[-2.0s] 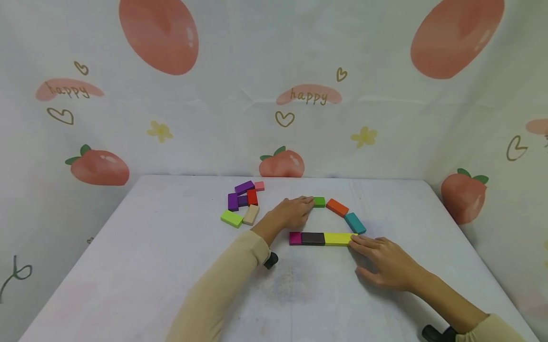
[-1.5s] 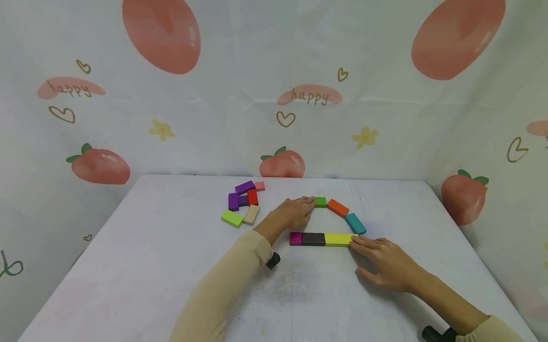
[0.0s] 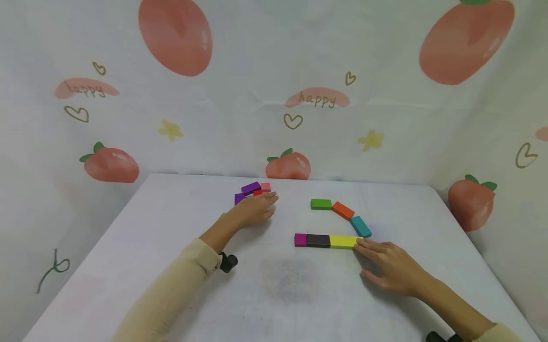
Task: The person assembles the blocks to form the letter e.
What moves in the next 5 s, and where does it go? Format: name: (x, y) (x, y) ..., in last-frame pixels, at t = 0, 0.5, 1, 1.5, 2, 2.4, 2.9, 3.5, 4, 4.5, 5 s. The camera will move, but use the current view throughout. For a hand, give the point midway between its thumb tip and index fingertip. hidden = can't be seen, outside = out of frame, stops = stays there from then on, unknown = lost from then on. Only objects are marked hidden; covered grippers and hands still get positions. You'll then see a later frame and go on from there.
beige wooden block: (258, 215) (258, 216) (259, 215) (264, 215) (278, 214) (288, 212) (297, 212) (301, 211) stops
left hand: (273, 205) (253, 217) (255, 221) (259, 223) (272, 219) (282, 218) (291, 216) (296, 214) stops

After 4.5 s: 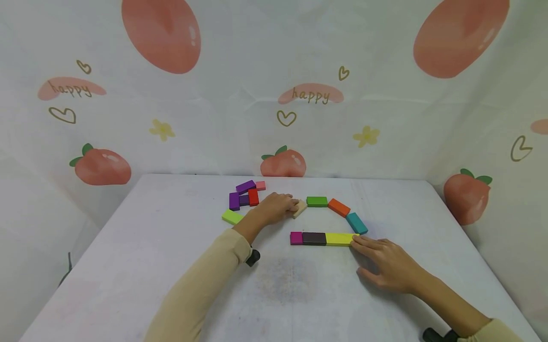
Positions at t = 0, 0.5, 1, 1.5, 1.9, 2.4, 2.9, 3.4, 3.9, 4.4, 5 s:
red block: (253, 197) (253, 197) (253, 197) (253, 197) (253, 197) (254, 198) (259, 204) (268, 213) (274, 223) (280, 226) (285, 226)
left hand: (294, 209) (294, 211) (294, 213) (292, 212) (259, 200) (249, 201) (255, 207) (264, 217) (270, 227) (275, 230) (281, 231)

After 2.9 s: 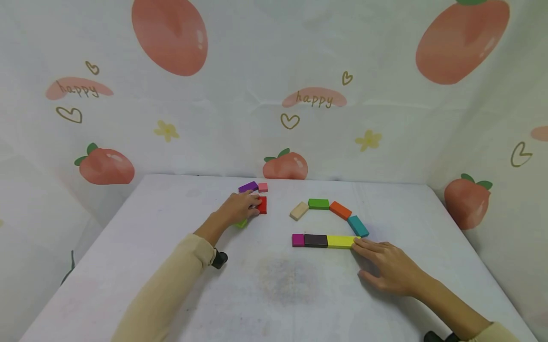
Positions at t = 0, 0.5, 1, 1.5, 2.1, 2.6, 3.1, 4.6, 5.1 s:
red block: (262, 205) (271, 215) (276, 224) (282, 227) (287, 227) stops
left hand: (258, 209) (266, 218) (272, 228) (277, 231) (283, 232) (284, 232) (285, 232) (278, 228) (235, 224)

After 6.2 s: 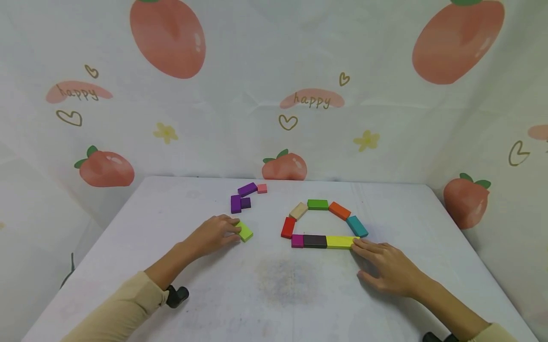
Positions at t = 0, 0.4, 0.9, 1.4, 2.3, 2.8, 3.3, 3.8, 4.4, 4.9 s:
lime green block: (243, 231) (253, 236) (263, 240) (271, 246) (285, 250) stops
left hand: (237, 238) (247, 244) (256, 253) (265, 262) (277, 266) (279, 264) stops

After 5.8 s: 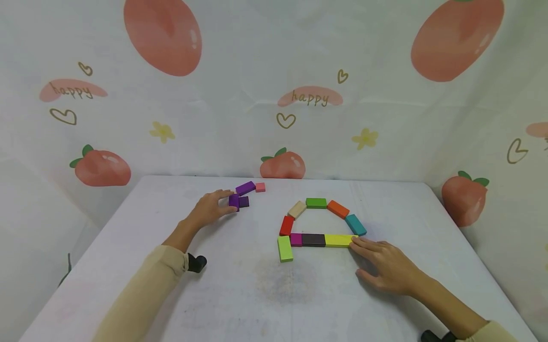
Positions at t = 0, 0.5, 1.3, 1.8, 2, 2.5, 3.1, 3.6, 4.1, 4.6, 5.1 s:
purple rectangular block: (234, 202) (233, 203) (239, 218) (268, 237) (277, 250) (288, 271) (293, 282) (295, 280) (297, 275) stops
left hand: (231, 203) (228, 207) (237, 220) (266, 241) (275, 256) (285, 279) (288, 289) (288, 285) (292, 280) stops

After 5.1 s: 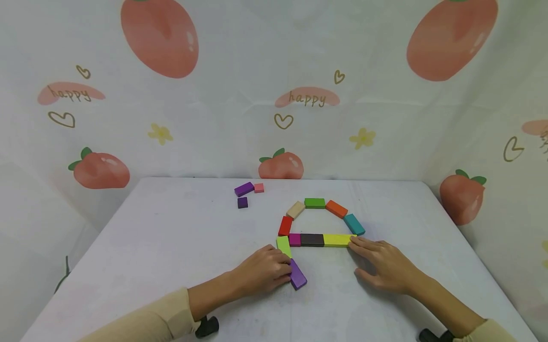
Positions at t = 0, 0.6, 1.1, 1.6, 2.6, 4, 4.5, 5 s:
purple rectangular block: (244, 189) (244, 189) (244, 189) (244, 189) (244, 189) (232, 193) (249, 203) (283, 226)

